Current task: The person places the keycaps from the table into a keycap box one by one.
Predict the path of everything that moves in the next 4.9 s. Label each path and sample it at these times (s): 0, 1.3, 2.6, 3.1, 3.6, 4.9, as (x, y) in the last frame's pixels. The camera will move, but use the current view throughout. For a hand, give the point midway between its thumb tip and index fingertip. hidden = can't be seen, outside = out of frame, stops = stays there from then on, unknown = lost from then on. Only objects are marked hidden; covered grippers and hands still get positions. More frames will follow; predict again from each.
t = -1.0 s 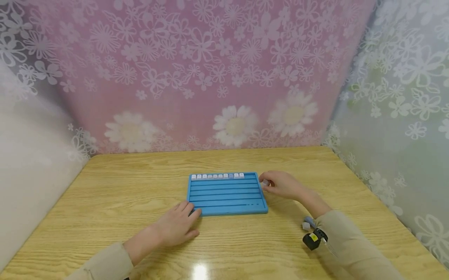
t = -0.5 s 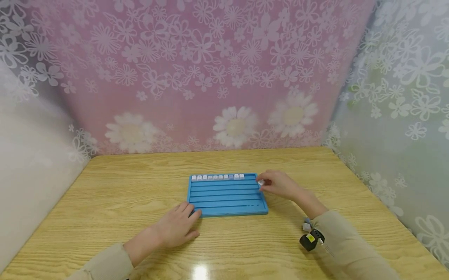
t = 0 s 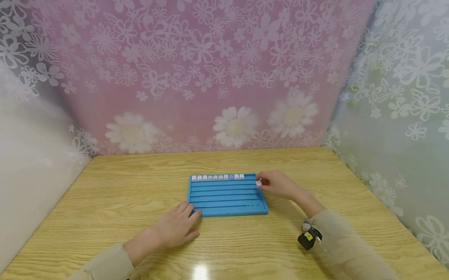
small white keycap: (259, 184) (248, 176) stops
right hand: (261, 184) (251, 176) (251, 175) (249, 176) (249, 175) (296, 188)

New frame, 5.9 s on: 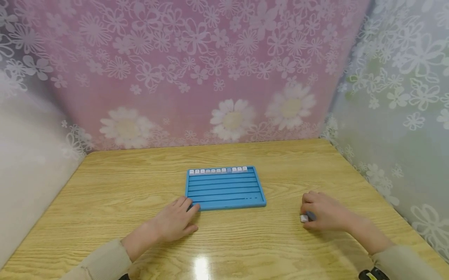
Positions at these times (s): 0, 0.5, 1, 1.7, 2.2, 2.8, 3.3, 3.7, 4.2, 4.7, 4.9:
small white keycap: (304, 219) (298, 206) (284, 190) (264, 171) (256, 165) (250, 168) stops
right hand: (306, 222) (301, 209) (287, 192) (267, 173) (260, 167) (254, 169) stops

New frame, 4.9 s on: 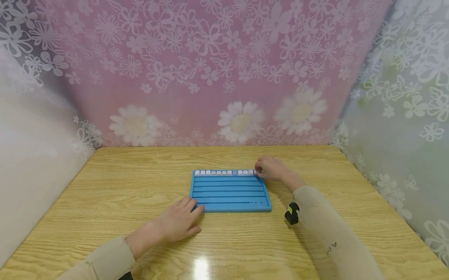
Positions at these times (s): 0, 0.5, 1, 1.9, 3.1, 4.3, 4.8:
right hand: (260, 173) (260, 172) (260, 171) (260, 174) (275, 175) (334, 210) (338, 227)

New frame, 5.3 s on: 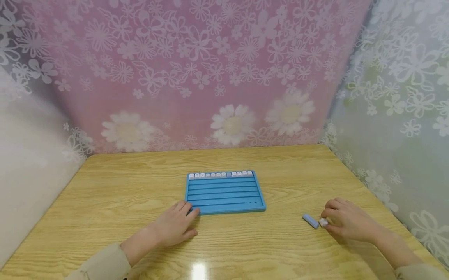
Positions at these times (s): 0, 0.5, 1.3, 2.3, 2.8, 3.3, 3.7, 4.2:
small white keycap: (323, 222) (313, 198) (257, 183) (221, 184) (202, 181) (196, 178) (193, 181) (193, 180)
right hand: (326, 223) (314, 200) (262, 184) (227, 185) (208, 182) (202, 180) stops

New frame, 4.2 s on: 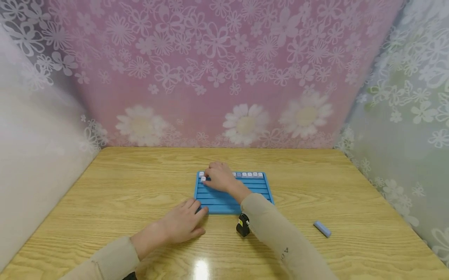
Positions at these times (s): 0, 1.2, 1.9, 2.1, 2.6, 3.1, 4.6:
right hand: (209, 180) (207, 180) (207, 179) (207, 179) (208, 178) (208, 178) (223, 175)

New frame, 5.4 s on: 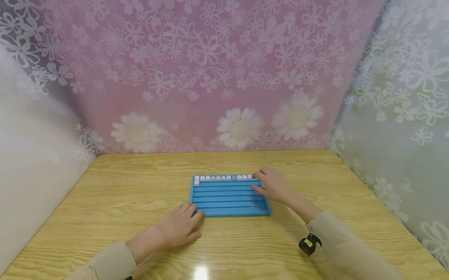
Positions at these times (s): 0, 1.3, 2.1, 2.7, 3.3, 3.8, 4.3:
long lavender-blue keycap: (315, 227) (315, 227) (313, 225) (311, 224) (307, 216) (285, 200) (260, 191)
right hand: (257, 182) (317, 223) (314, 225) (318, 225) (315, 219) (294, 203) (268, 193)

